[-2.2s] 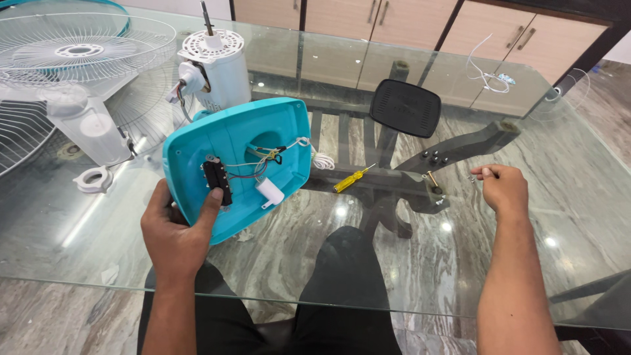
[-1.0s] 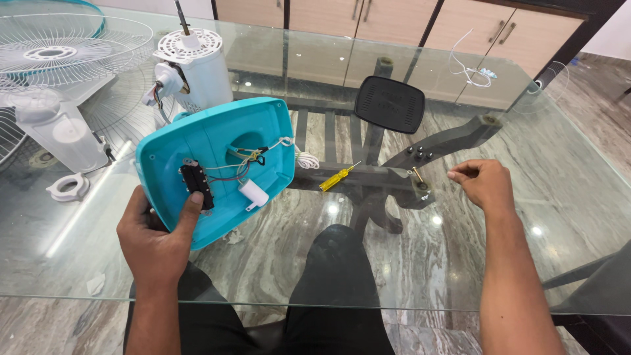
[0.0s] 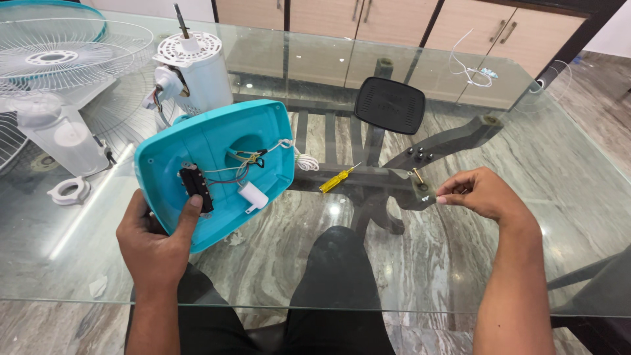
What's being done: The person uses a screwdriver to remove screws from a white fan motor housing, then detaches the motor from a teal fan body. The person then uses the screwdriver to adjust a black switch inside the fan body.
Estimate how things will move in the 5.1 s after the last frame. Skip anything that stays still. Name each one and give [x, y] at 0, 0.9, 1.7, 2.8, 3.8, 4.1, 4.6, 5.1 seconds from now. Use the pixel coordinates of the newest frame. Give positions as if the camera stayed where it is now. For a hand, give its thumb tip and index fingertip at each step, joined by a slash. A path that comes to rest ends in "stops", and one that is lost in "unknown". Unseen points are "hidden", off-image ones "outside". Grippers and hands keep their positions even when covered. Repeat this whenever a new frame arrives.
small metal screw: [435, 199] [396, 162] [187, 166] [190, 166] hidden hidden [194, 165] [194, 165]
right hand: [440, 203]/[439, 194] [403, 160]/[401, 156] [202, 168]/[192, 160] [194, 169]/[193, 163] [183, 165]/[198, 166] [182, 165]/[192, 162] [301, 169]/[298, 158] [332, 188]/[318, 173]

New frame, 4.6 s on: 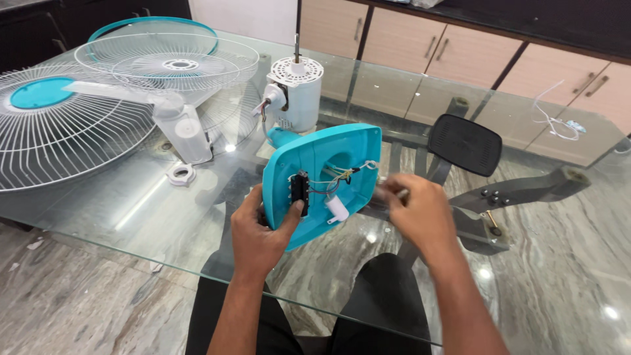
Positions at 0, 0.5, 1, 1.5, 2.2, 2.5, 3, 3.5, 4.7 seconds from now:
yellow screwdriver: [403, 209] [398, 211] [373, 170] [349, 193] [345, 193] [345, 193] [346, 201] [342, 205] [341, 209]
right hand: [385, 194]/[384, 184] [405, 218]/[394, 200] [398, 161]/[400, 149] [360, 203]/[375, 193] [354, 206]/[373, 196] [357, 203]/[374, 198] [342, 215]/[372, 211] [338, 219]/[346, 200] [327, 228]/[352, 209]

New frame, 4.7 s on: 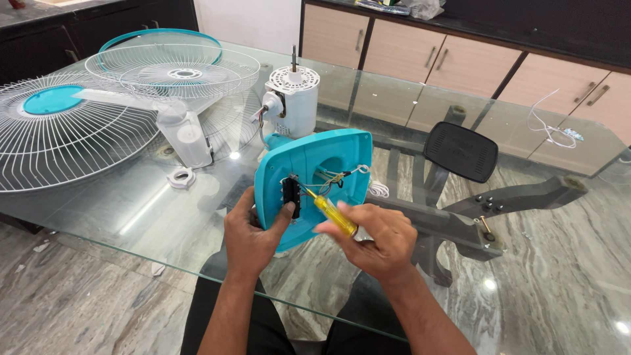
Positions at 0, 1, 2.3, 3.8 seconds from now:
yellow screwdriver: [329, 210] [338, 198] [331, 201] [332, 210]
right hand: [317, 229]/[340, 210] [342, 206]/[356, 194] [333, 213]/[347, 200] [325, 216]/[352, 225]

